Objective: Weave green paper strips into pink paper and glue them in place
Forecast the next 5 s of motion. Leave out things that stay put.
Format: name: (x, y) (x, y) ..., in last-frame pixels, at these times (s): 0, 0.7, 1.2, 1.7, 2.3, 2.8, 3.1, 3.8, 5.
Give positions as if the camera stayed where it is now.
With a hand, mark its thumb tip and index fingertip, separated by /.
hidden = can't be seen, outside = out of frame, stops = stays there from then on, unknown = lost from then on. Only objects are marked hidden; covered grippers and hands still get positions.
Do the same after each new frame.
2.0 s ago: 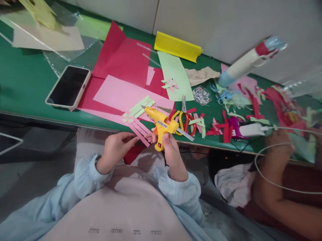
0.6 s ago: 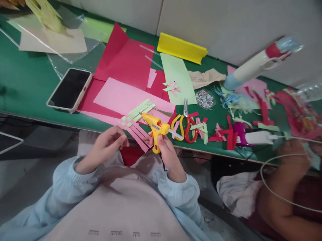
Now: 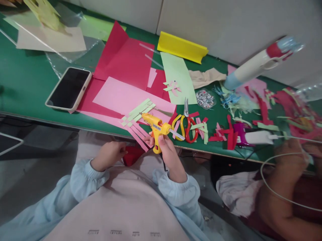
left hand: (123, 151)/(124, 153) (127, 137)/(131, 128) (133, 141)/(138, 136) (132, 137)/(135, 130) (131, 136)/(134, 129) (131, 135)/(134, 129) (133, 136)/(134, 132) (129, 135)/(132, 132) (128, 121)/(128, 122)
right hand: (160, 134)/(154, 143) (161, 135)/(151, 136) (162, 135)/(151, 137) (162, 135)/(153, 142) (162, 135)/(154, 143) (162, 135)/(153, 142) (162, 135)/(153, 143) (162, 135)/(153, 144) (162, 135)/(153, 141)

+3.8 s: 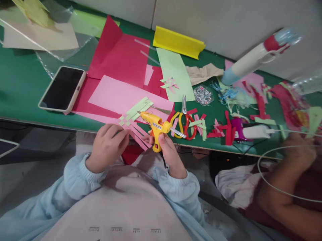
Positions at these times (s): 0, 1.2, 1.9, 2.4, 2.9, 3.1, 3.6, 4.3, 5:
left hand: (127, 134)/(130, 132) (126, 121)/(126, 122) (131, 138)/(134, 129) (130, 137)/(132, 134) (130, 128)/(127, 132) (130, 127)/(127, 133) (130, 126)/(127, 130) (128, 145)/(126, 147) (112, 122)/(110, 122)
right hand: (160, 133)/(152, 142) (160, 133)/(151, 140) (160, 134)/(152, 141) (160, 133)/(151, 142) (160, 134)/(150, 140) (160, 134)/(148, 136) (161, 134)/(151, 140) stops

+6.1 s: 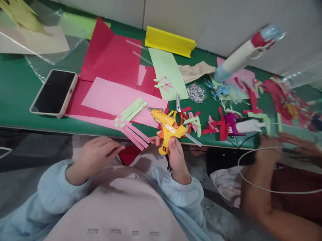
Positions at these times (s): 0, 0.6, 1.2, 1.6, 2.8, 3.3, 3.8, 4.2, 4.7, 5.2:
yellow hot glue gun: (168, 126) (163, 123) (168, 120) (165, 113) (163, 102) (150, 106) (147, 106) (150, 101) (151, 106) (146, 113)
woven pink and green paper strips: (128, 120) (128, 120) (126, 120) (119, 120) (119, 118) (121, 116) (120, 115) (120, 114) (121, 117) (117, 117)
left hand: (122, 148)/(120, 149) (117, 144)/(120, 143) (133, 141)/(141, 139) (111, 142)/(120, 142) (112, 136)/(119, 131) (126, 129)/(132, 121) (129, 127)/(134, 121) (129, 126)/(132, 118) (114, 124)/(119, 111) (105, 121)/(106, 109)
right hand: (172, 136)/(159, 140) (166, 134)/(155, 138) (172, 130)/(160, 136) (166, 121)/(157, 128) (163, 107)/(157, 118) (150, 113)/(144, 120) (147, 112)/(143, 120) (151, 108)/(144, 116) (151, 111)/(146, 117) (148, 116)/(142, 124)

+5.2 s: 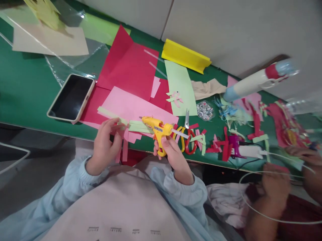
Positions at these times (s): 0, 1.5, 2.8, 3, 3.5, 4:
yellow hot glue gun: (158, 129) (145, 135) stops
right hand: (161, 135)/(152, 138) (147, 141)/(145, 153) (147, 142)/(144, 152) (147, 141)/(143, 151) (146, 140)/(141, 147) (147, 140)/(142, 146)

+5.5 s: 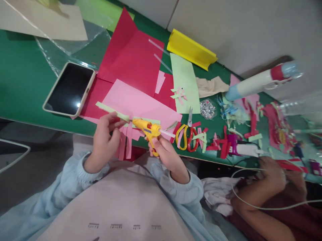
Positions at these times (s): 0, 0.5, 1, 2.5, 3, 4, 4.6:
yellow hot glue gun: (149, 131) (149, 132) (158, 132) (190, 143) (185, 143) (175, 139) (175, 137)
woven pink and green paper strips: (128, 126) (128, 126) (129, 126) (134, 126) (137, 125) (136, 125) (131, 126)
left hand: (118, 129)/(117, 115) (119, 130)/(117, 115) (118, 130)/(117, 116) (125, 128)/(118, 108) (129, 134)/(135, 120) (130, 133)/(135, 121) (116, 129)/(122, 125)
right hand: (152, 137)/(147, 145) (153, 139)/(152, 153) (162, 138)/(152, 142) (198, 156)/(173, 152) (193, 157)/(172, 154) (182, 149)/(165, 149) (183, 146)/(166, 146)

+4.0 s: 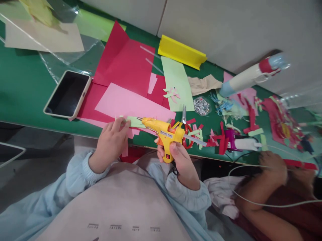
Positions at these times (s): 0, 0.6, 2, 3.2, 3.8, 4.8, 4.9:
yellow hot glue gun: (165, 133) (165, 132) (148, 120) (133, 112) (140, 112) (148, 112) (147, 113)
woven pink and green paper strips: (131, 125) (126, 125) (128, 124) (124, 125) stops
left hand: (125, 132)/(129, 120) (110, 128)/(117, 125) (124, 131)/(128, 121) (119, 132)/(123, 124) (115, 132)/(119, 128) (103, 132)/(112, 127) (105, 133)/(116, 126)
right hand: (171, 142)/(156, 144) (172, 140)/(157, 142) (150, 126)/(142, 128) (135, 116)/(129, 122) (143, 116)/(133, 122) (151, 119)/(137, 123) (151, 120)/(138, 125)

